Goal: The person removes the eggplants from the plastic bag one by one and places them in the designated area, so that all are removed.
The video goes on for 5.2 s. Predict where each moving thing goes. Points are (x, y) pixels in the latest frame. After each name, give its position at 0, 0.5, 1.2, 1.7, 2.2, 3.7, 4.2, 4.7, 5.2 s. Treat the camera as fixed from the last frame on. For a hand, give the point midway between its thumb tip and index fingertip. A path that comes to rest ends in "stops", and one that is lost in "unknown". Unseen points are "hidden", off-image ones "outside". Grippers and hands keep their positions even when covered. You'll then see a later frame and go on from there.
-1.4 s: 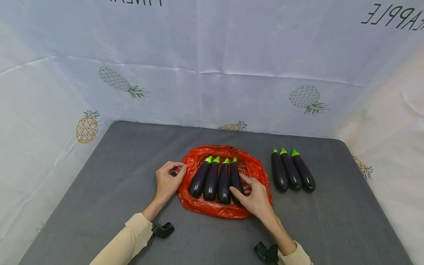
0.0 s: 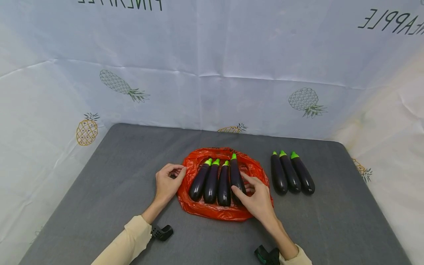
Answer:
dark purple eggplant: (237, 180) (238, 176) (249, 170) (269, 162) (285, 159) (316, 163) (313, 167) stops
right hand: (237, 182) (238, 180) (250, 175) (274, 166) (291, 163) (324, 167) (322, 171) stops

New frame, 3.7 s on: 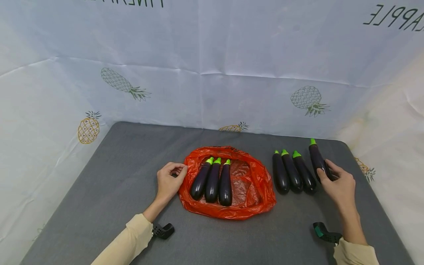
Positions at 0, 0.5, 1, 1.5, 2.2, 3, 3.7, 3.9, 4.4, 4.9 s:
dark purple eggplant: (319, 162) (315, 167) (315, 169) stops
right hand: (327, 166) (324, 171) (323, 172) (322, 172) (324, 171) (315, 165) (295, 166) (291, 166) (282, 166) (271, 169)

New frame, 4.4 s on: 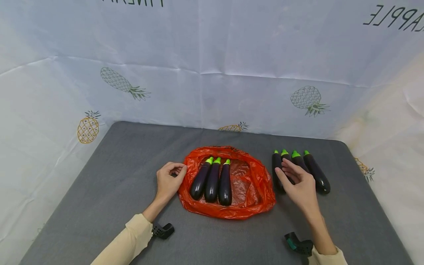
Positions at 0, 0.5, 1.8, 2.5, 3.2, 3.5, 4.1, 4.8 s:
right hand: (282, 166) (271, 169) (246, 177) (235, 182) (229, 184) (226, 186) stops

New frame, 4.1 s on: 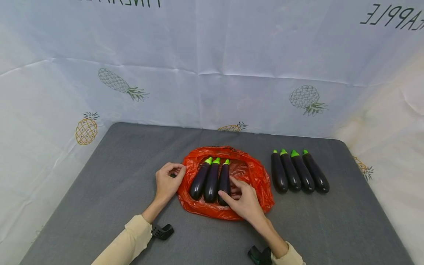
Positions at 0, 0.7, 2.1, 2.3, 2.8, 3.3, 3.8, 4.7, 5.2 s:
dark purple eggplant: (225, 183) (224, 183) (225, 183) (225, 183) (225, 182) (228, 178) (238, 171) (267, 159) (284, 156)
right hand: (224, 186) (224, 187) (225, 187) (225, 187) (226, 186) (229, 184) (239, 177) (273, 165) (291, 163)

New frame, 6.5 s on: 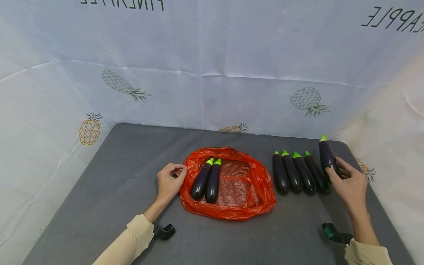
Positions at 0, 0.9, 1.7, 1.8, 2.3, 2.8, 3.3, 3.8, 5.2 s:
dark purple eggplant: (328, 160) (329, 164) (328, 170) stops
right hand: (337, 163) (338, 169) (336, 173) (336, 173) (337, 174) (339, 167) (325, 162) (306, 160) (250, 170)

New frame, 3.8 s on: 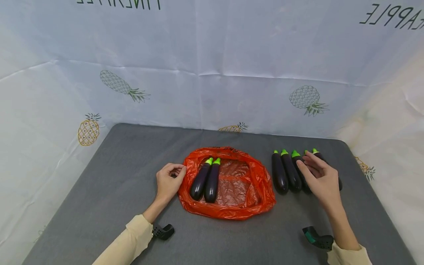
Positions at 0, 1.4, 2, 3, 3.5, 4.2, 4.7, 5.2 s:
dark purple eggplant: (212, 181) (212, 181) (212, 181) (212, 181) (213, 180) (218, 178) (224, 176) (233, 176)
right hand: (305, 159) (249, 169) (227, 173) (214, 179) (214, 179) (219, 176) (226, 174) (235, 176)

